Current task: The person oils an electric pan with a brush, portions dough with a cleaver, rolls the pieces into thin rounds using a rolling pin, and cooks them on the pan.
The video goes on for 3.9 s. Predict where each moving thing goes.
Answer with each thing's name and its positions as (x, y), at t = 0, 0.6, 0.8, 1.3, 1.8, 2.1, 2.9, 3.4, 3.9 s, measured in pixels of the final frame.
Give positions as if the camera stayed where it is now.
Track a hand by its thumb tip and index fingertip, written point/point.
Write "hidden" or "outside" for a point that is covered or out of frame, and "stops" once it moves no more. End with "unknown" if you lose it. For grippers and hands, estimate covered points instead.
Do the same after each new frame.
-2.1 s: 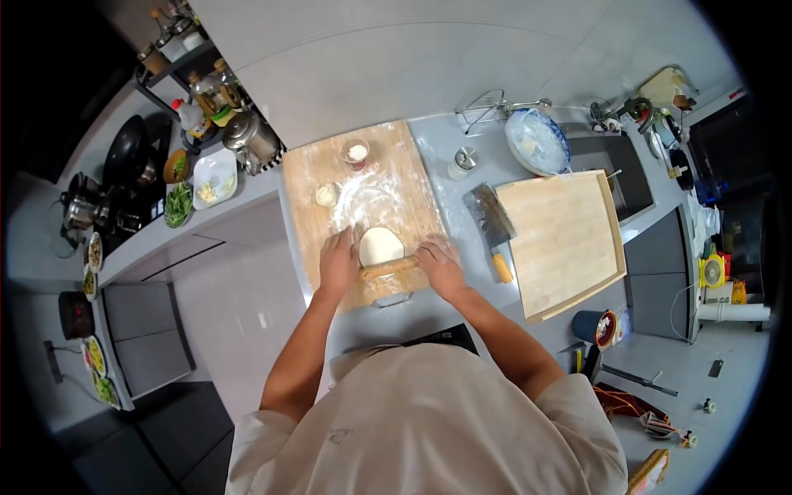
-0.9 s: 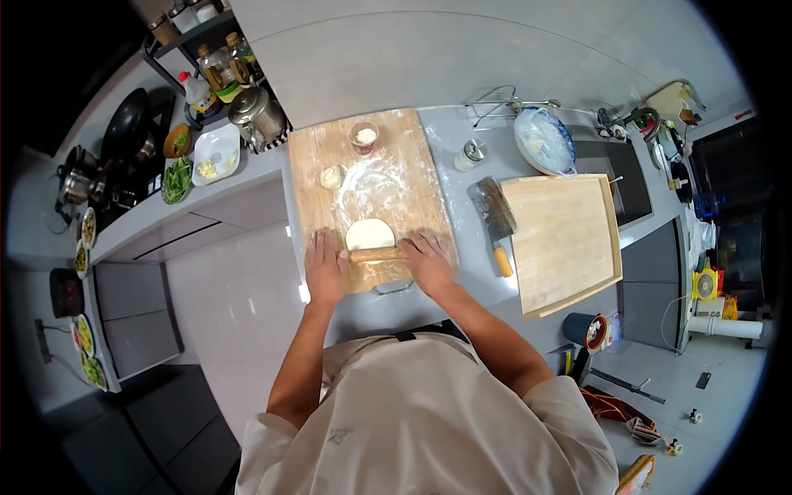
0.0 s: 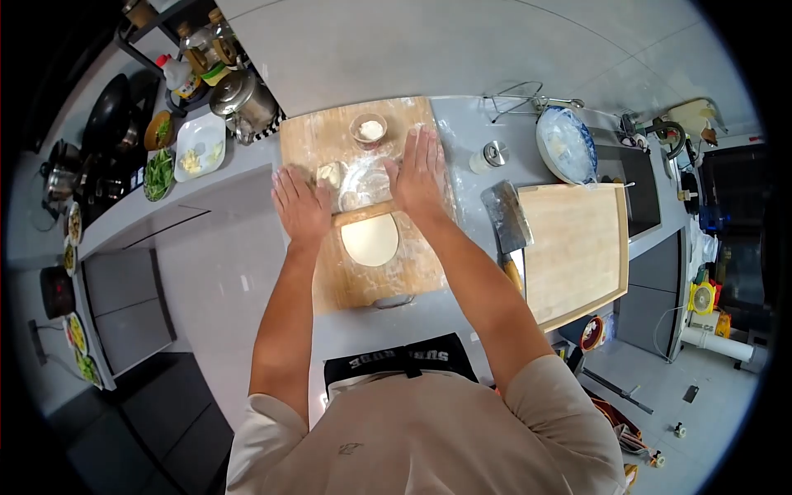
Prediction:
wooden rolling pin: (365, 213) (364, 213) (378, 265) (404, 275) (403, 278) (385, 283) (371, 268) (355, 232) (349, 209)
flat dough round: (370, 239) (370, 239) (370, 239) (378, 238) (373, 198) (363, 254) (357, 244) stops
left hand: (324, 190)/(293, 171) (321, 190)/(286, 170) (348, 280)/(324, 250) (381, 225)/(374, 213) (364, 219)/(356, 213) (346, 274)/(338, 274) (338, 278)/(311, 253) (314, 217)/(283, 196) (305, 185)/(274, 167)
right hand: (389, 167)/(416, 135) (386, 174)/(414, 141) (414, 263)/(422, 236) (442, 284)/(444, 270) (442, 287)/(444, 272) (427, 287)/(424, 273) (397, 274)/(411, 234) (382, 205)/(403, 169) (378, 165)/(410, 135)

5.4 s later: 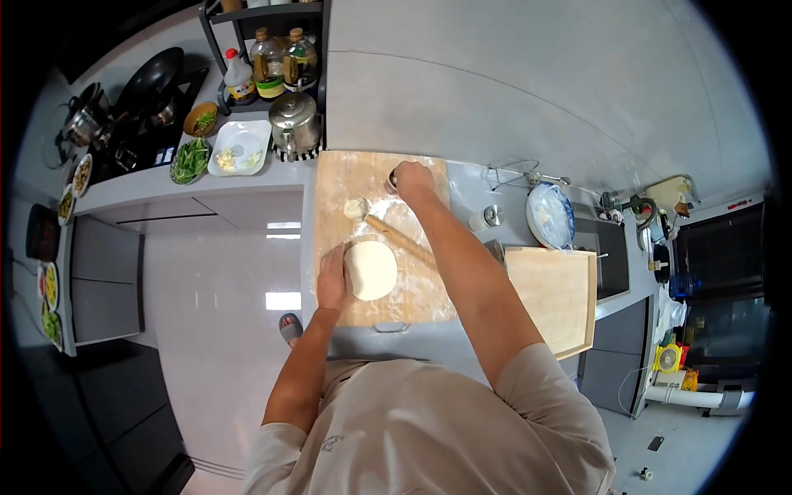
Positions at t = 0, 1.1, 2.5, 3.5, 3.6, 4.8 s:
wooden rolling pin: (406, 243) (406, 243) (404, 242) (372, 272) (374, 287) (375, 274)
left hand: (345, 263)/(344, 243) (336, 284)/(337, 267) (367, 264)/(358, 253) (342, 259)/(326, 234) (343, 280)/(329, 255) (347, 271)/(329, 243)
right hand: (401, 177)/(398, 177) (399, 242)/(397, 237) (422, 266)/(432, 249) (399, 259)/(414, 236) (401, 286)/(412, 261) (403, 281)/(414, 261)

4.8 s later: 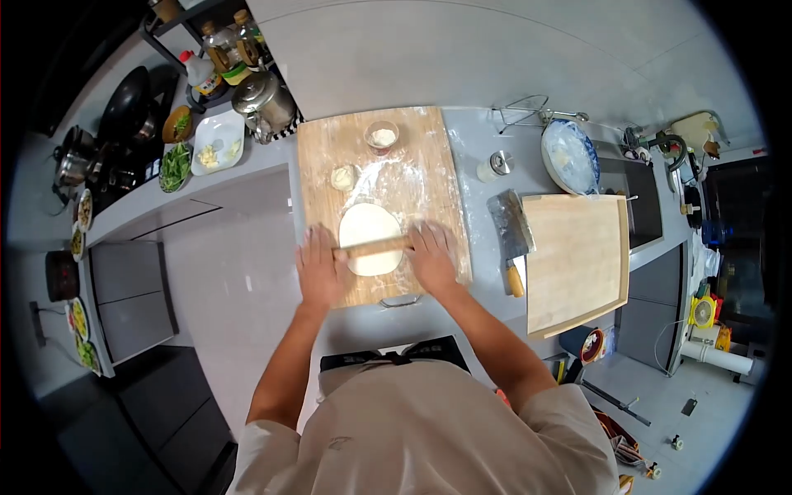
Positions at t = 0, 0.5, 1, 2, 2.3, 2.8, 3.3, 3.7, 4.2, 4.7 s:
wooden rolling pin: (375, 246) (392, 275) (379, 277) (366, 220) (370, 249) (380, 263) (392, 286) (387, 272) (385, 277) (367, 251)
left hand: (341, 248)/(317, 222) (362, 222)/(350, 212) (324, 259)/(313, 247) (323, 194)/(298, 174) (332, 246)/(308, 224) (341, 270)/(324, 244) (352, 245)/(339, 241) (347, 267)/(329, 246) unknown
right hand: (404, 250)/(413, 226) (425, 283)/(427, 268) (419, 286)/(420, 266) (395, 192)/(419, 165) (398, 254)/(413, 218) (416, 270)/(421, 250) (433, 290)/(433, 274) (417, 273)/(428, 245) (418, 287)/(420, 258) (394, 244)/(406, 209)

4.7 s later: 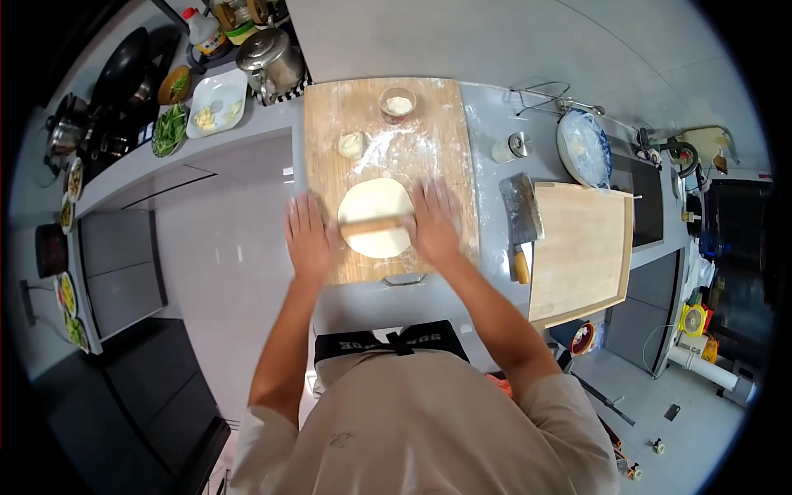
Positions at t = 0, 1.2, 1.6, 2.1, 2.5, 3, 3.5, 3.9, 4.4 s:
wooden rolling pin: (374, 225) (398, 254) (390, 267) (382, 256) (382, 256) (374, 198) (366, 184) (391, 240) (401, 266)
flat dough round: (376, 218) (379, 210) (375, 213) (369, 216) (369, 216) (369, 216) (369, 216) (369, 216) (362, 206)
left hand: (332, 222)/(310, 196) (367, 196)/(356, 185) (358, 198)/(346, 190) (339, 247)/(322, 225) (340, 252)/(319, 225) (328, 172)/(303, 150) (324, 152)/(297, 133) (345, 193)/(337, 175) (341, 193)/(328, 186)
right hand: (403, 219)/(419, 183) (438, 268)/(443, 252) (431, 276)/(431, 260) (412, 261)/(424, 231) (411, 266)/(420, 231) (407, 161)/(432, 132) (399, 140)/(429, 115) (423, 250)/(428, 232) (439, 278)/(441, 262)

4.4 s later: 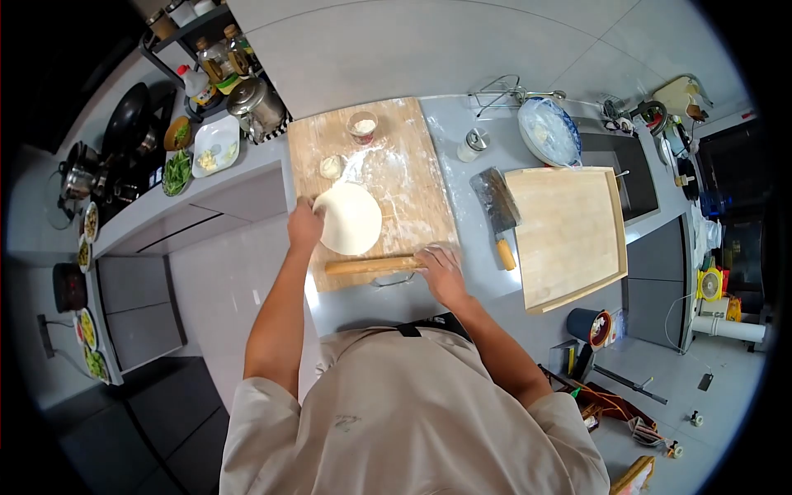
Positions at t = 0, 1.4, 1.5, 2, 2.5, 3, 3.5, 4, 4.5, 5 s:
wooden rolling pin: (384, 264) (372, 251) (372, 256) (364, 254) (363, 243) (352, 209) (377, 245) (380, 267) (369, 223) (364, 242)
flat dough round: (348, 219) (361, 229) stops
left hand: (326, 209)/(316, 205) (337, 259)/(318, 238) (336, 263)/(317, 242) (329, 260)/(307, 239) (322, 250)/(303, 231) (313, 202)/(294, 185) (344, 203)/(335, 192) (335, 226)/(322, 220) (329, 204)/(310, 185) (327, 251)/(310, 227)
right hand: (421, 270)/(419, 255) (400, 251)/(410, 220) (398, 260)/(409, 227) (394, 257)/(397, 223) (394, 239)/(396, 213) (378, 183)/(394, 156) (416, 252)/(418, 235) (421, 270)/(420, 254) (394, 187)/(410, 157) (401, 250)/(397, 225)

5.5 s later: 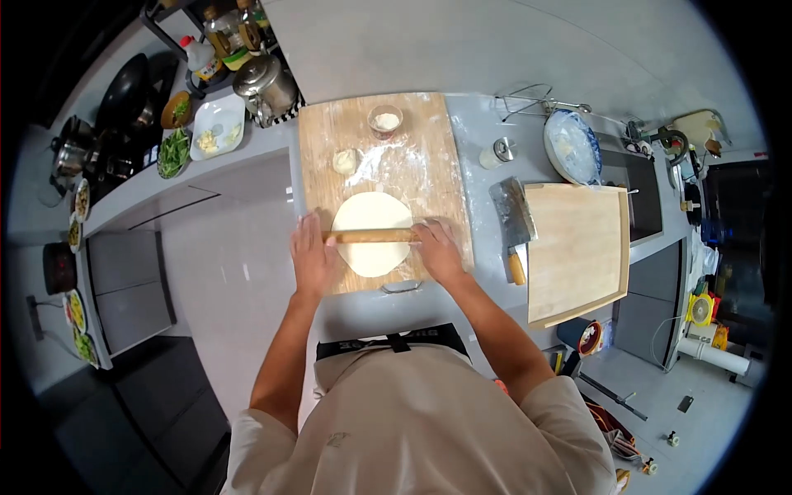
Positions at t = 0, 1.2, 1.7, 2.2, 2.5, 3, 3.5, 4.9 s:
wooden rolling pin: (377, 235) (431, 197) (431, 197) (431, 197) (431, 197) (420, 194) (441, 186) (441, 186)
flat dough round: (372, 234) (374, 237) (425, 246) (562, 247) stops
small dough lump: (346, 161) (346, 161) (346, 161) (346, 161) (346, 161) (346, 161) (374, 225) (386, 245)
left hand: (335, 242)/(318, 217) (349, 225)/(341, 217) (410, 234)/(405, 226) (547, 240)/(554, 228) (502, 239)/(510, 227) (352, 198)/(348, 178) (371, 214)/(360, 220) (366, 211)/(370, 203)
right hand: (412, 245)/(413, 229) (398, 231)/(410, 225) (467, 249)/(467, 243) (570, 267)/(578, 250) (554, 258)/(562, 242) (434, 221)/(434, 201) (379, 231)/(381, 207) (392, 249)/(387, 235)

